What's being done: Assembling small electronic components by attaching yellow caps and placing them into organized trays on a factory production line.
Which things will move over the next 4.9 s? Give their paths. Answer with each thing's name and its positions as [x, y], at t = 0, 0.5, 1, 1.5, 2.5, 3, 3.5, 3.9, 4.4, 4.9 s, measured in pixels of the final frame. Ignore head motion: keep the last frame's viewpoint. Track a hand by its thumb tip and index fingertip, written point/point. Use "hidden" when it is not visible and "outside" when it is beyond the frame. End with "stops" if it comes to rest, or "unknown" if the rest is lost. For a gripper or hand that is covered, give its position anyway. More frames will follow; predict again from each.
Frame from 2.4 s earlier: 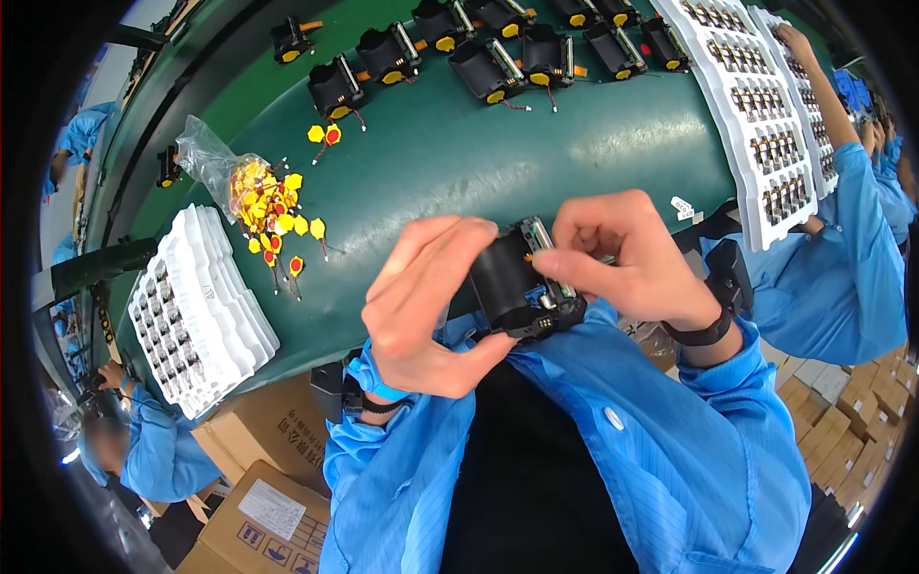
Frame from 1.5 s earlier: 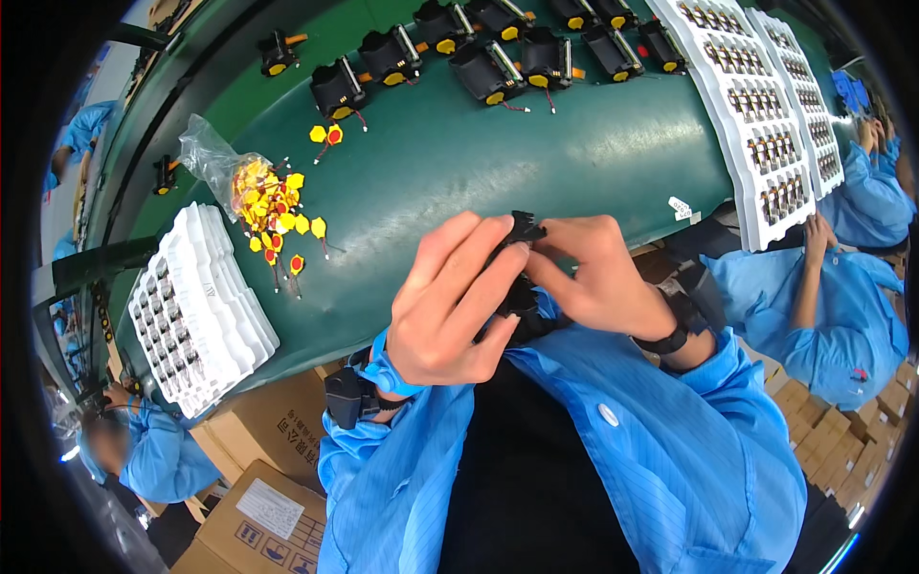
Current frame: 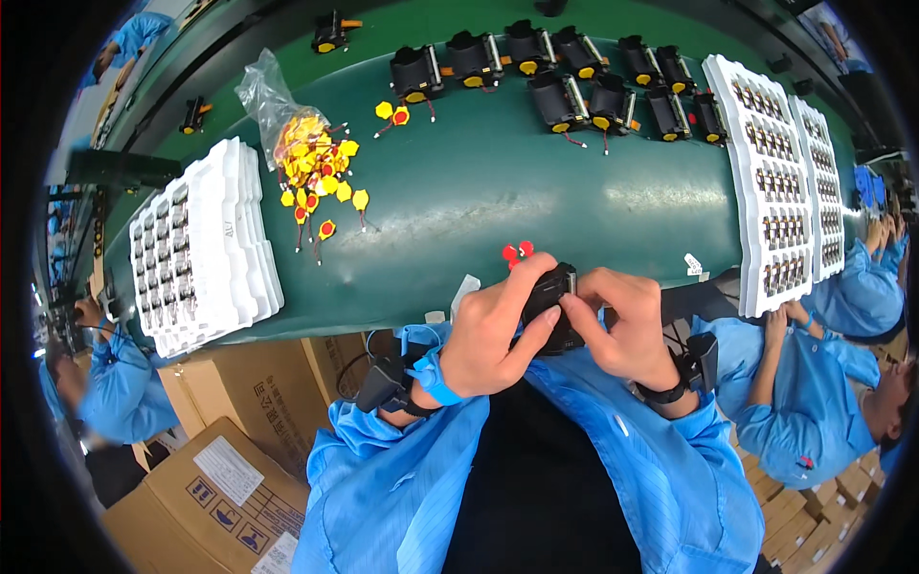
black plastic printer housing: [553, 306] [535, 91] [621, 14] outside stops
print head with ribbon cable: hidden hidden hidden hidden hidden [183, 187] [407, 225] [427, 227] stops
yellow cap with wire: [383, 109] [383, 109] [383, 109] [383, 109] hidden hidden [513, 164] [530, 257] [486, 263] [517, 292]
left hand: [549, 307]/[548, 264] [468, 274]/[427, 210] [226, 346]/[217, 337] [189, 209]/[192, 187] [179, 206]/[179, 196] [187, 196]/[177, 185] [377, 270]/[381, 259] [532, 277]/[529, 249] [513, 250]/[546, 219] [535, 301]/[578, 228]
right hand: [564, 299]/[578, 304] [581, 95]/[605, 104] [624, 1]/[643, 2] [637, 136]/[641, 132] [367, 129]/[367, 126] [354, 154]/[347, 151] [524, 164]/[514, 147] [550, 252]/[545, 231] [550, 265]/[533, 268] [528, 257]/[506, 274]

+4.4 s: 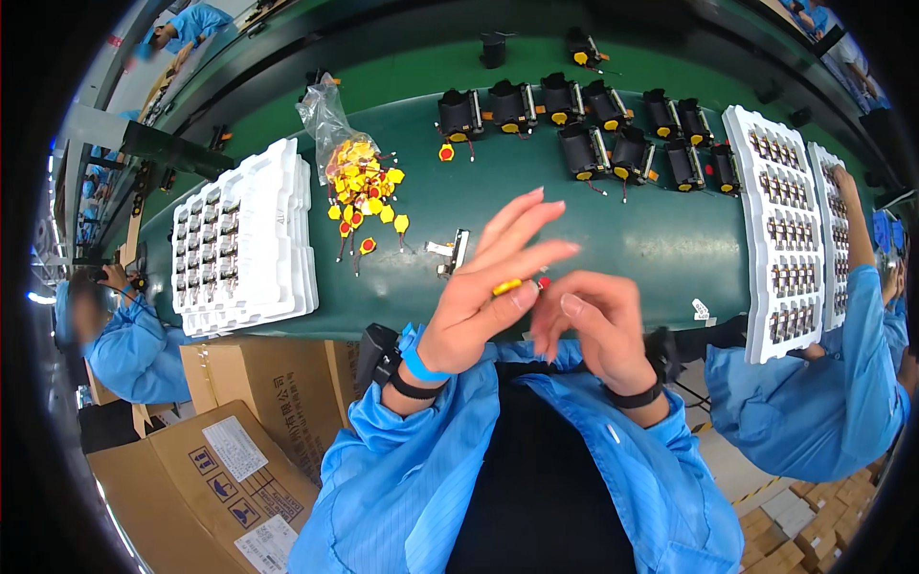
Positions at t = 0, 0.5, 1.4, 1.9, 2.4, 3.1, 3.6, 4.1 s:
black plastic printer housing: [494, 50] [494, 50] [494, 50] [494, 50] [494, 50] [481, 80] [545, 233] [552, 236]
yellow cap with wire: [507, 287] [534, 318] [567, 293] [691, 281] [658, 276] [635, 268] [554, 259] [557, 273]
left hand: [531, 277]/[562, 254] [546, 324]/[590, 266] [555, 305]/[558, 308] [525, 288]/[517, 289] [490, 214]/[470, 218] [496, 101]/[477, 103] [551, 279]/[549, 244] [561, 295]/[558, 264]
right hand: [564, 296]/[548, 298] [546, 288]/[524, 301] [580, 281]/[566, 308] [695, 276]/[681, 294] [663, 278]/[649, 283] [642, 271]/[633, 275] [568, 256]/[573, 260] [566, 266]/[581, 212]

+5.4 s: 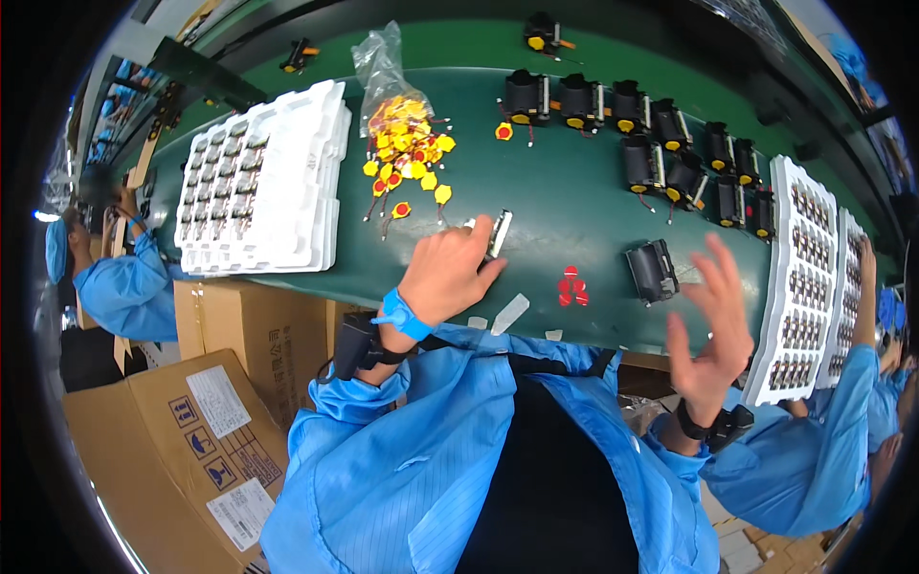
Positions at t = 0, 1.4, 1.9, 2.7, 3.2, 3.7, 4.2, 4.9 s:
black plastic printer housing: [650, 271] [649, 295] [634, 294] [633, 295] [622, 298] [613, 300] [618, 117] [602, 47]
print head with ribbon cable: [498, 235] [674, 301] [661, 300] [658, 291] [654, 297] [634, 300] [645, 110] [615, 48]
yellow cap with wire: hidden hidden [638, 334] hidden hidden hidden hidden [598, 58]
yellow cap with wire: [401, 210] [401, 210] [401, 210] [401, 210] [401, 210] [401, 210] [401, 210] [399, 185]
left hand: [501, 260]/[489, 234] [599, 316]/[657, 255] [612, 340]/[645, 255] [621, 338]/[653, 256] [626, 295]/[637, 263] [618, 306]/[631, 270] [546, 240]/[522, 164] [415, 217]/[401, 200]
right hand: [676, 318]/[680, 286] [664, 332]/[682, 286] [647, 350]/[660, 297] [649, 298]/[647, 297] [646, 307]/[646, 292] [613, 315]/[621, 309] [639, 118]/[655, 143] [648, 128]/[651, 135]

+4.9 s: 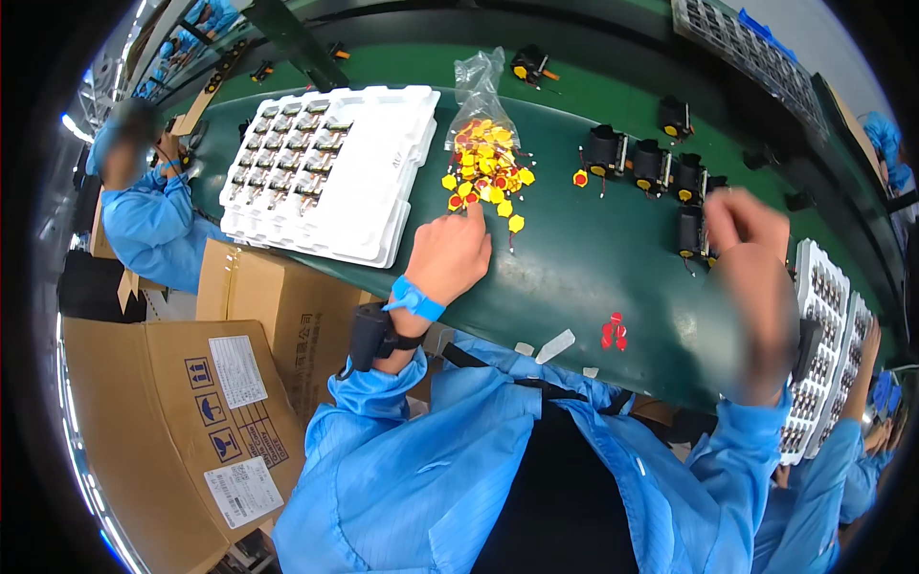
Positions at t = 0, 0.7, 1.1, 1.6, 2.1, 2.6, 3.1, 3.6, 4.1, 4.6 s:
black plastic printer housing: [757, 155] [757, 155] [757, 155] [745, 146] [735, 139] [726, 133] [720, 224] [664, 307] [677, 322] [682, 340]
yellow cap with wire: [472, 204] [658, 339] [667, 352] [693, 363] [722, 373] [696, 366] [715, 341] [664, 333] [674, 348] [681, 367]
left hand: [482, 237]/[472, 219] [647, 345]/[645, 341] [651, 359]/[654, 359] [626, 352]/[627, 352] [593, 360]/[585, 351] [737, 122]/[718, 108] [730, 224]/[726, 227] [650, 353]/[661, 328] [666, 348]/[664, 332] [680, 362]/[674, 352]
right hand: [712, 206]/[712, 213] [658, 337]/[645, 345] [679, 348]/[661, 372] [705, 365]/[687, 385] [730, 374]/[712, 388] [695, 370]/[688, 374] [717, 349]/[704, 351] [674, 339]/[672, 346] [674, 341]/[691, 291] [674, 366]/[709, 317]

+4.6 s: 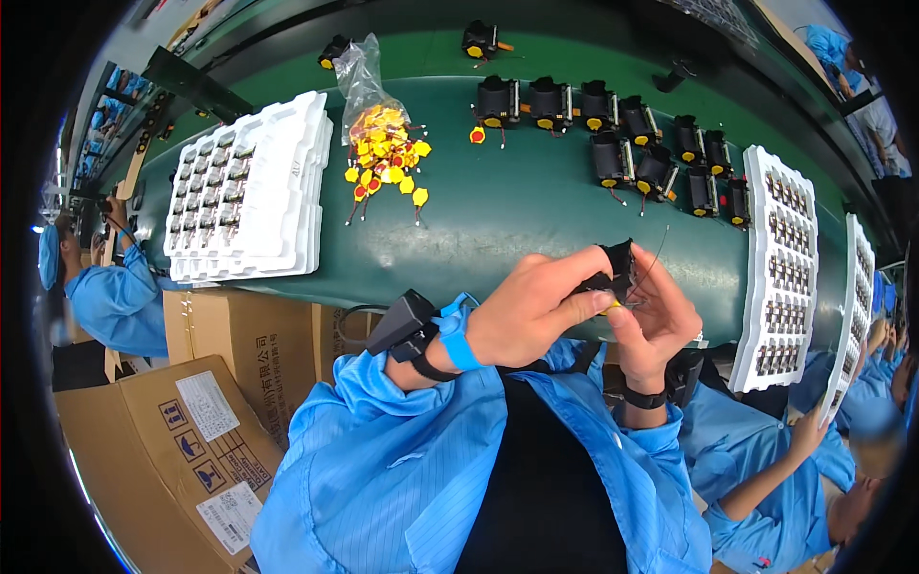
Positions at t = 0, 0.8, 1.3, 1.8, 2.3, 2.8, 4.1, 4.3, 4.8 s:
black plastic printer housing: [609, 273] [618, 253] [618, 253] [618, 253] [618, 253] [618, 253] [611, 283] [608, 293] [600, 301]
print head with ribbon cable: hidden hidden [227, 152] [549, 307] [588, 291] [612, 353] [685, 314] [656, 316] [626, 297]
left hand: [608, 297]/[601, 288] [250, 161]/[248, 153] [229, 158]/[228, 135] [529, 313]/[555, 289] [572, 294]/[581, 303] [601, 344]/[592, 361] [575, 311]/[602, 238] [569, 322]/[606, 251] [559, 332]/[602, 255]
right hand: [608, 304]/[639, 241] [662, 285]/[647, 219] [703, 298]/[700, 264] [543, 357]/[541, 252] [581, 354]/[600, 253] [591, 402]/[617, 324] [650, 345]/[696, 293] [631, 354]/[667, 298] [606, 346]/[628, 289]

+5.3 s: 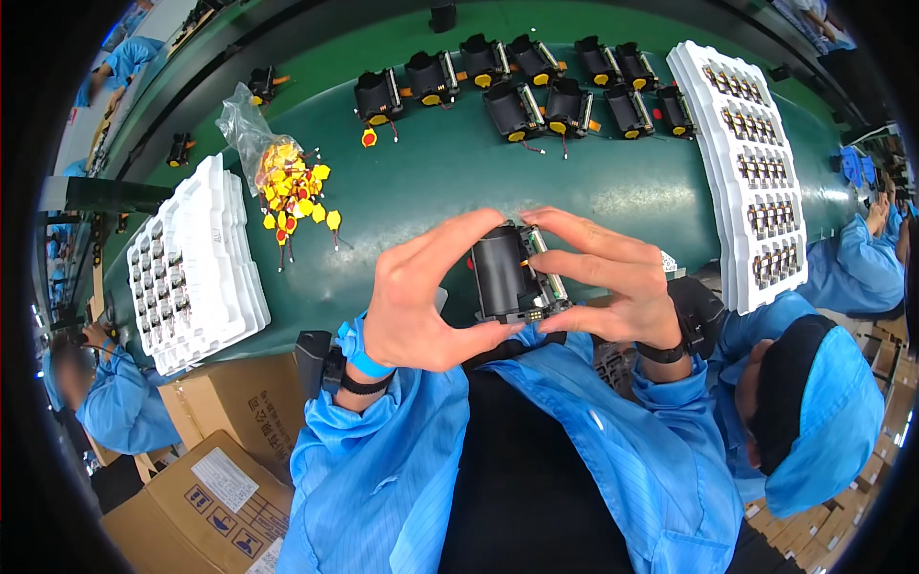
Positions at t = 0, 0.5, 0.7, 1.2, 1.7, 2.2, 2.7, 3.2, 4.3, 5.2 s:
black plastic printer housing: [508, 274] [508, 281] [509, 285] [502, 294] [528, 280] [518, 284] [518, 306] [483, 140] [509, 6] [509, 6]
print head with ribbon cable: [546, 268] [550, 276] [550, 281] [535, 284] [557, 260] [551, 270] [540, 288] [513, 113] [522, 2] [522, 2]
yellow cap with wire: [333, 220] [333, 220] [333, 220] [333, 220] [333, 220] [333, 220] [333, 220] [333, 220] [461, 256] [466, 269]
left hand: [503, 318]/[501, 217] [511, 326]/[497, 225] [510, 332]/[505, 230] [508, 341]/[497, 236] [526, 321]/[528, 234] [517, 282]/[521, 244] [517, 307]/[527, 263] [446, 239]/[390, 170] [441, 271]/[463, 239] [459, 269]/[473, 275]
right hand: [544, 334]/[540, 261] [548, 341]/[543, 271] [552, 340]/[550, 281] [535, 357]/[529, 295] [557, 265]/[560, 262] [549, 281]/[549, 272] [532, 300]/[532, 283] [507, 128]/[539, 142] [486, 240]/[443, 258] [485, 261]/[475, 276]

